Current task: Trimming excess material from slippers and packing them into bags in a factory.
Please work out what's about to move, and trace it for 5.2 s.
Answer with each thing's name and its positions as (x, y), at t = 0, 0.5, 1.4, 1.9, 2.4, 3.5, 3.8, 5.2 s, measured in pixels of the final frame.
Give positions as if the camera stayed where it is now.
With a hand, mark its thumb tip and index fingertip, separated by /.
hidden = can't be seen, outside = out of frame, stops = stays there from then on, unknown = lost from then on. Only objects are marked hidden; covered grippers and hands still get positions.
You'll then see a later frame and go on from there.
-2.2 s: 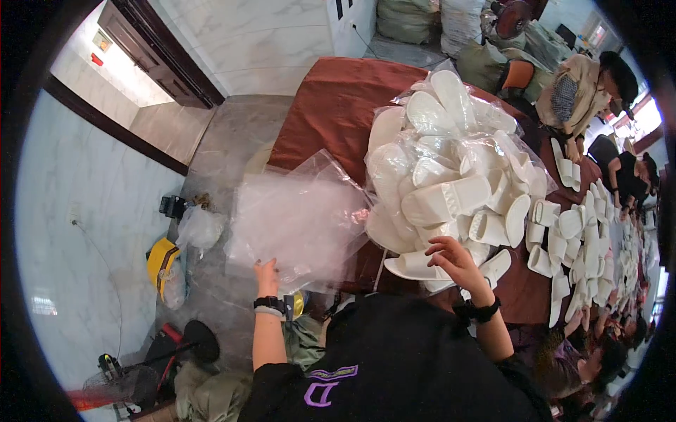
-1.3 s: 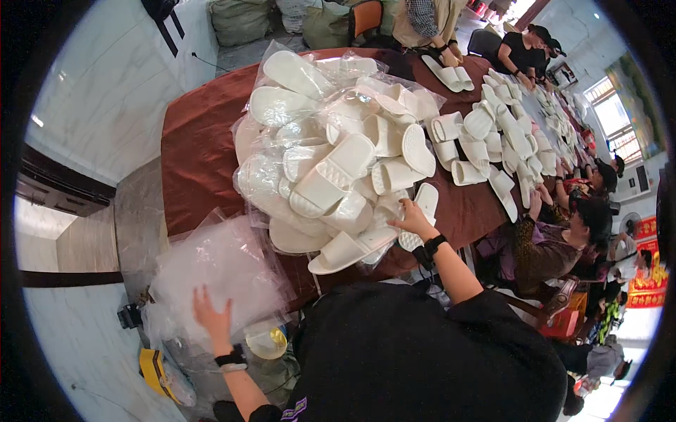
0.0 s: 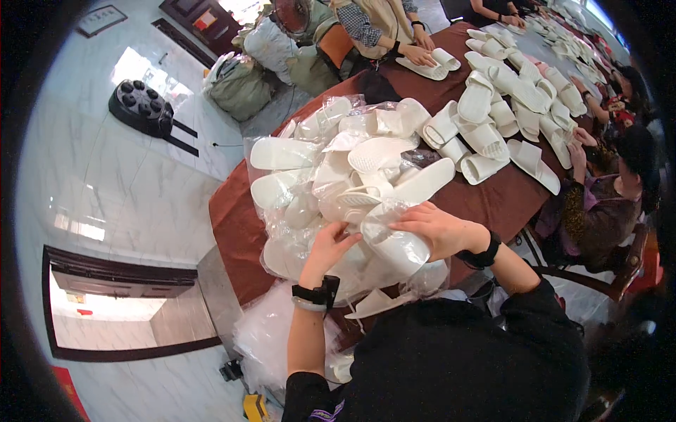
clear plastic bag: (399, 248) (266, 274) (285, 334) (273, 335) (268, 336) (269, 331) (269, 331) hidden
clear plastic bag: (287, 261) (287, 261) (287, 261) (287, 261) (287, 261) (287, 261) (287, 261) (268, 279)
white slipper: (396, 241) (367, 271) hidden hidden hidden hidden hidden hidden
white slipper: hidden hidden (279, 265) (279, 265) (279, 265) (279, 265) (279, 265) (293, 252)
white slipper: hidden hidden hidden hidden hidden hidden (334, 229) (314, 303)
left hand: (356, 235)/(344, 220) (210, 299)/(212, 294) (259, 361)/(256, 364) (273, 365)/(278, 365) (272, 366)/(262, 364) (278, 325)/(259, 320) (318, 285)/(307, 282) (213, 322)/(219, 316)
right hand: (422, 257)/(391, 221) (413, 227)/(410, 187) (353, 259)/(344, 238) (308, 329)/(315, 323) (299, 311)/(306, 306) (362, 278)/(336, 257) (374, 244)/(353, 219) (356, 236)/(342, 241)

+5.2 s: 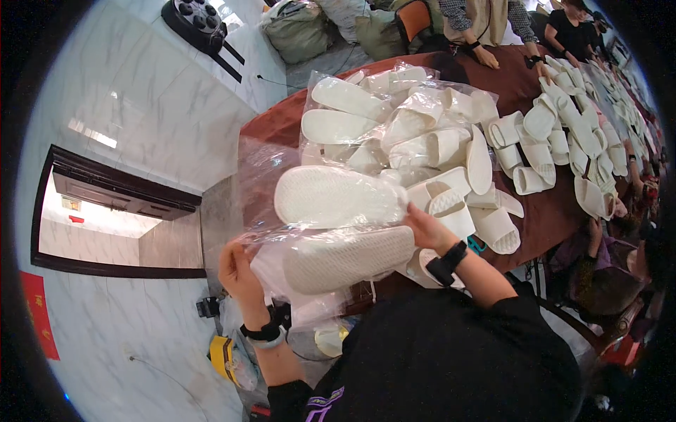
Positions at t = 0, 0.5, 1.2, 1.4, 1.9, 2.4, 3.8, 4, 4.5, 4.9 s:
clear plastic bag: (317, 216) (280, 275) (280, 280) (277, 281) (277, 281) (277, 281) hidden hidden hidden hidden
clear plastic bag: (327, 237) (327, 237) (327, 237) (309, 228) (325, 217) (258, 245) (285, 276) stops
clear plastic bag: hidden hidden hidden hidden hidden hidden (431, 126) (431, 126) (431, 126) (413, 137)
white slipper: (340, 197) (392, 230) (370, 237) stops
white slipper: (349, 258) (384, 276) stops
white slipper: (325, 239) (325, 239) (325, 239) (309, 234) (337, 217) (323, 232) (349, 194) stops
left hand: (232, 251)/(240, 246) (229, 291)/(236, 289) (273, 290)/(250, 281) (316, 286)/(287, 266) (317, 281)/(287, 267) (312, 278)/(296, 223) (251, 296)/(238, 290) (271, 292)/(250, 278) (301, 291)/(276, 274) (330, 302)/(302, 282)
right hand: (409, 202)/(390, 202) (429, 223)/(428, 219) (387, 221)/(378, 201) (338, 222)/(321, 216) (362, 189)/(357, 189) (390, 220)/(368, 217) (339, 302)/(322, 297) (340, 301)/(323, 295) (450, 137)/(454, 128) (447, 132)/(460, 126)

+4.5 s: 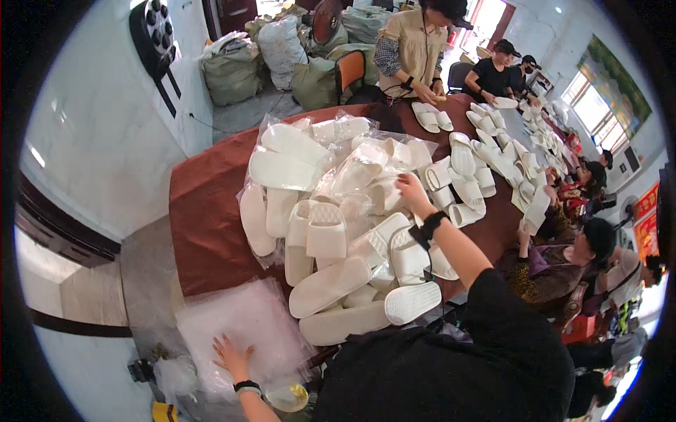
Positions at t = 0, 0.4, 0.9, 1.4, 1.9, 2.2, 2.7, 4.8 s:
clear plastic bag: (368, 174) (350, 186) (378, 163) (398, 229) (412, 306) (327, 299) (245, 341) (305, 348)
left hand: (254, 350)/(224, 335) (294, 358)/(261, 341) (317, 324)/(286, 296) (405, 285)/(377, 233) (342, 354)/(342, 343) (279, 349)/(279, 343) (208, 370)/(210, 372) (330, 270)/(313, 258)
right hand: (393, 185)/(395, 176) (385, 180)/(395, 174) (414, 146)/(410, 141) (458, 244)/(451, 242) (456, 262)/(444, 246) (363, 238)/(349, 224) (315, 354)/(286, 352) (483, 231)/(478, 237)

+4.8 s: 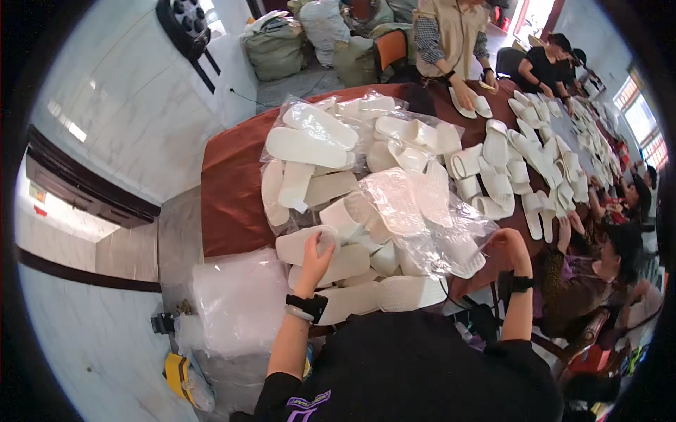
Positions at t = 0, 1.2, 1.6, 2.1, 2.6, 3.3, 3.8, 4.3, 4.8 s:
clear plastic bag: (428, 224) (437, 244) (336, 232) (226, 185) (209, 285) (232, 304) stops
white slipper: (396, 203) (429, 230) (349, 196) (313, 225) (277, 263) stops
white slipper: (438, 211) (405, 272) (357, 249) (326, 242) (296, 235) stops
white slipper: hidden hidden (409, 291) (409, 291) (409, 291) (409, 291) (410, 292) (417, 265) (400, 145)
left hand: (332, 247)/(318, 232) (386, 248)/(387, 229) (290, 201)/(299, 200) (137, 162)/(144, 144) (179, 321)/(187, 321) (216, 313)/(193, 305) (247, 299)/(227, 291) (241, 302)/(225, 291) (342, 318)/(342, 280)
right hand: (501, 229)/(495, 235) (480, 238)/(470, 210) (440, 204)/(443, 167) (444, 220)/(446, 188) (433, 244)/(433, 221) (413, 256)/(423, 229) (424, 315)/(432, 271) (435, 270)/(437, 253) (423, 156)/(423, 146)

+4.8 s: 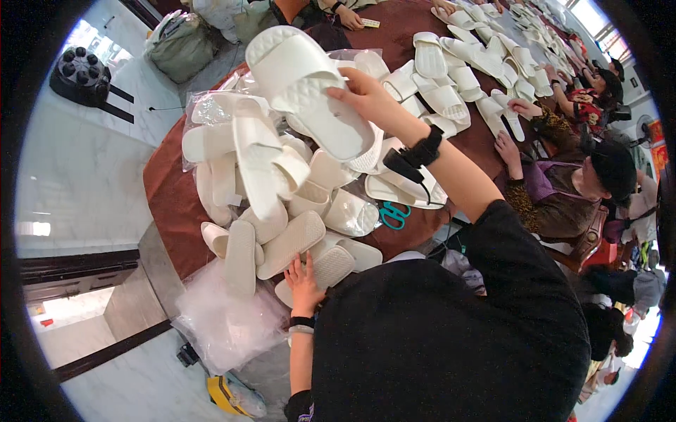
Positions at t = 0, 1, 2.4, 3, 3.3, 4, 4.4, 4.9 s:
clear plastic bag: (317, 117) (317, 117) (252, 108) (327, 105) (331, 98) (308, 98) (278, 274) (229, 321)
white slipper: (309, 93) (268, 133) hidden hidden hidden hidden hidden hidden
white slipper: (346, 212) (342, 202) (338, 171) (268, 217) (242, 243) (266, 224) (249, 252) (249, 252)
white slipper: hidden hidden (307, 106) (354, 151) (338, 202) (335, 224) stops
white slipper: hidden hidden (238, 121) (318, 105) (329, 109) (343, 138) stops
left hand: (325, 290)/(308, 254) (280, 245)/(253, 232) (318, 199)/(280, 179) (274, 213)/(268, 206) (272, 241)/(260, 241) (259, 225)/(202, 205) (262, 335)/(249, 319) (191, 359)/(195, 355)
right hand: (331, 98)/(331, 85) (365, 204)/(367, 209) (250, 49)/(252, 65) (365, 37)/(360, 41) (368, 8)/(355, 15) (349, 16)/(302, 53) (282, 338)/(269, 317) (270, 239)/(267, 236)

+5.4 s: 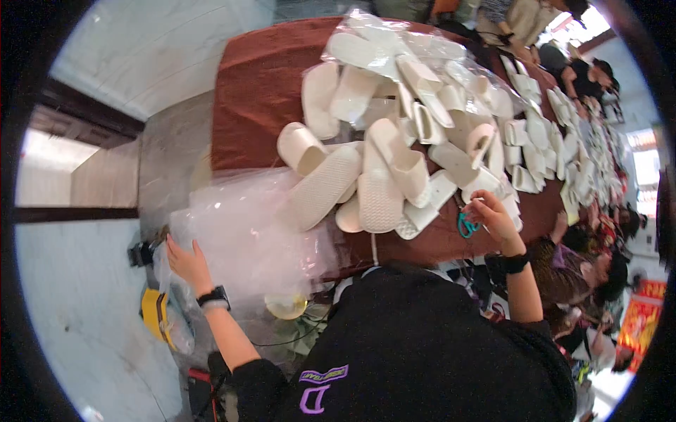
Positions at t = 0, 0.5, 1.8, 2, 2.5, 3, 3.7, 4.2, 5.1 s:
clear plastic bag: (254, 234) (239, 243) stops
teal-handled scissors: (466, 220) (466, 220) (502, 218) (509, 215) (515, 228) (491, 210) (430, 181) (431, 174) (562, 232)
white slipper: (380, 190) (380, 190) (406, 121) (420, 118) (469, 122) (440, 133) (357, 135) (288, 232) (387, 232)
white slipper: (401, 161) (401, 161) (401, 161) (401, 161) (401, 161) (401, 161) (403, 187) (396, 188) (529, 262)
left hand: (196, 242)/(173, 234) (271, 224)/(248, 209) (335, 178)/(313, 168) (329, 180)/(302, 163) (407, 162)/(408, 145) (396, 168)/(398, 157) (327, 208)/(306, 189) (281, 282)/(270, 269) (346, 220)/(358, 215)
right hand: (477, 202)/(472, 200) (489, 236)/(491, 233) (497, 231)/(483, 210) (509, 230)/(483, 211) (523, 226)/(474, 239) (492, 199)/(464, 215) (424, 184)/(416, 179) (420, 175)/(416, 163) (551, 261)/(529, 226)

